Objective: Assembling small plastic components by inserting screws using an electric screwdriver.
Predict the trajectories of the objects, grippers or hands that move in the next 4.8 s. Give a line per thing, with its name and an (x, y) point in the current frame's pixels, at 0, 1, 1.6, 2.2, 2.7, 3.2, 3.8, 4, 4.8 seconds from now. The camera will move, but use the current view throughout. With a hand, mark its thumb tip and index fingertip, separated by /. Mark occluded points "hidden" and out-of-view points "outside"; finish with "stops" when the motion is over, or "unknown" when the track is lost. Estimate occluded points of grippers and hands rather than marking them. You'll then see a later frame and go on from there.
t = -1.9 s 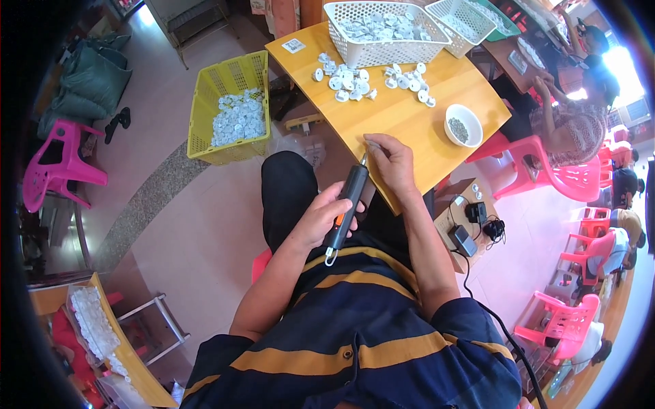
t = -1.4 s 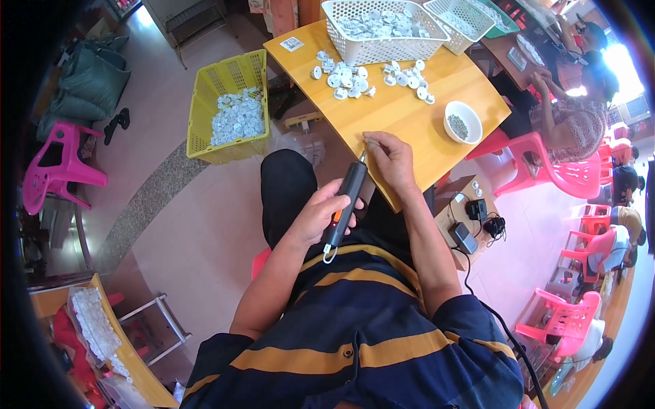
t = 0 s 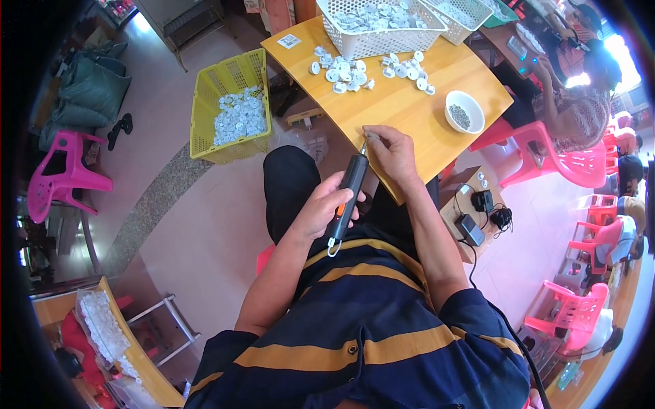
round white plastic part: (372, 136) (374, 103) (363, 89) stops
right hand: (371, 138)/(367, 129) (373, 105)/(377, 91) (453, 106)/(456, 104) (454, 111)/(456, 111) (427, 101)/(429, 97) (384, 118)/(382, 118) (376, 124)/(374, 119) (373, 126)/(371, 121) (371, 128)/(368, 124)

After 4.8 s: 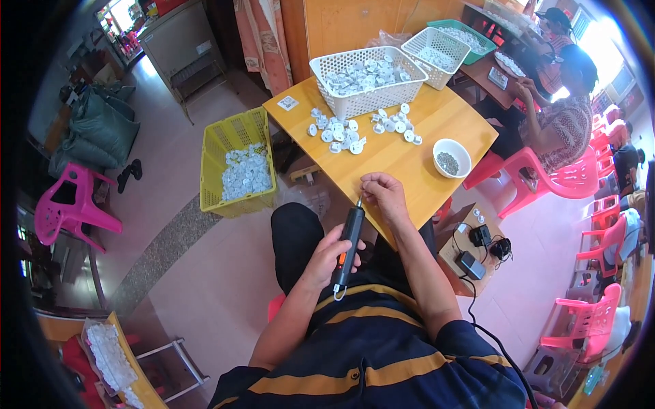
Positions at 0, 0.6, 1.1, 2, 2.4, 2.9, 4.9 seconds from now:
round white plastic part: (409, 135) (409, 135) (405, 142) (396, 153) (376, 175) (368, 183) (364, 185)
right hand: (366, 183)/(363, 179) (363, 183)/(360, 178) (393, 149)/(394, 137) (395, 155)/(395, 148) (373, 175)/(373, 167) (366, 183)/(365, 176) (363, 184)/(362, 178)

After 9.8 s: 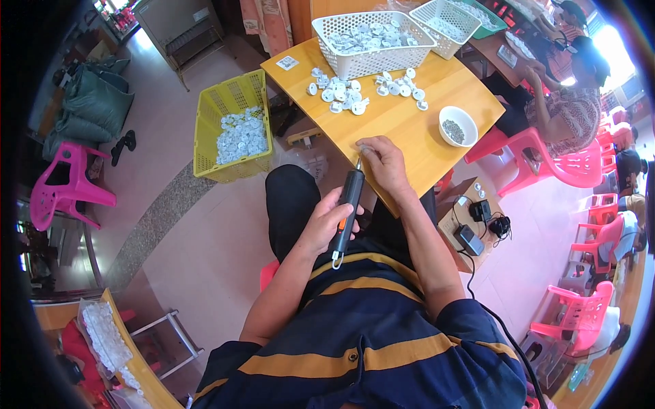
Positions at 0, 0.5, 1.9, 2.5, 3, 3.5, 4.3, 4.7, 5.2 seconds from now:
black electric screwdriver: (348, 212) (347, 212) (348, 211) (347, 210) (345, 207) (337, 202) stops
round white plastic part: (364, 149) (364, 149) (364, 148) (364, 150) (364, 148) (363, 121) stops
left hand: (351, 206)/(355, 191) (350, 206)/(355, 193) (349, 203)/(356, 194) (347, 202)/(355, 192) (344, 199)/(356, 189) (334, 195)/(347, 185) stops
right hand: (365, 151)/(360, 144) (366, 153)/(360, 145) (366, 152)/(360, 145) (365, 153)/(359, 145) (364, 152)/(359, 144) (359, 127)/(362, 116) (450, 123)/(453, 123) (445, 125)/(447, 126) (443, 127)/(447, 129)

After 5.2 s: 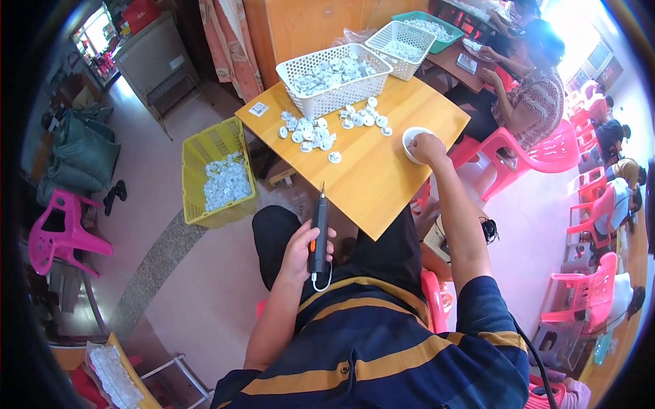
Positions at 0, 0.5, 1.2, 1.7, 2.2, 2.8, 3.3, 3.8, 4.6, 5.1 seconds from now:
round white plastic part: (386, 131) (386, 131) (386, 131) (386, 131) (386, 131) (386, 131) (384, 136) (381, 142) (345, 175) (341, 178)
right hand: (411, 147)/(415, 148) (412, 129)/(414, 130) (339, 175)/(338, 172) (338, 176)/(335, 174) (338, 178)/(336, 175) (341, 177)/(337, 174) (375, 135)/(384, 118) (382, 144)/(379, 138) (343, 177)/(341, 169) (339, 181)/(337, 174)

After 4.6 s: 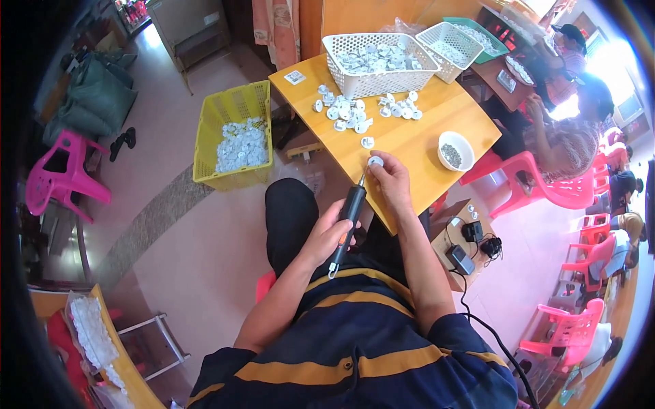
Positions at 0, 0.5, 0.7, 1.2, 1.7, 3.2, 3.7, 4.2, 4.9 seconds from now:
round white plastic part: (375, 163) (371, 165) (371, 165) (370, 166) (369, 167) (369, 171) (369, 171) (374, 167) (366, 128)
right hand: (372, 164)/(371, 155) (367, 167)/(366, 160) (367, 168)/(366, 160) (367, 168)/(366, 160) (367, 169)/(364, 160) (370, 174)/(365, 164) (370, 174)/(365, 164) (371, 170)/(370, 160) (372, 137)/(374, 118)

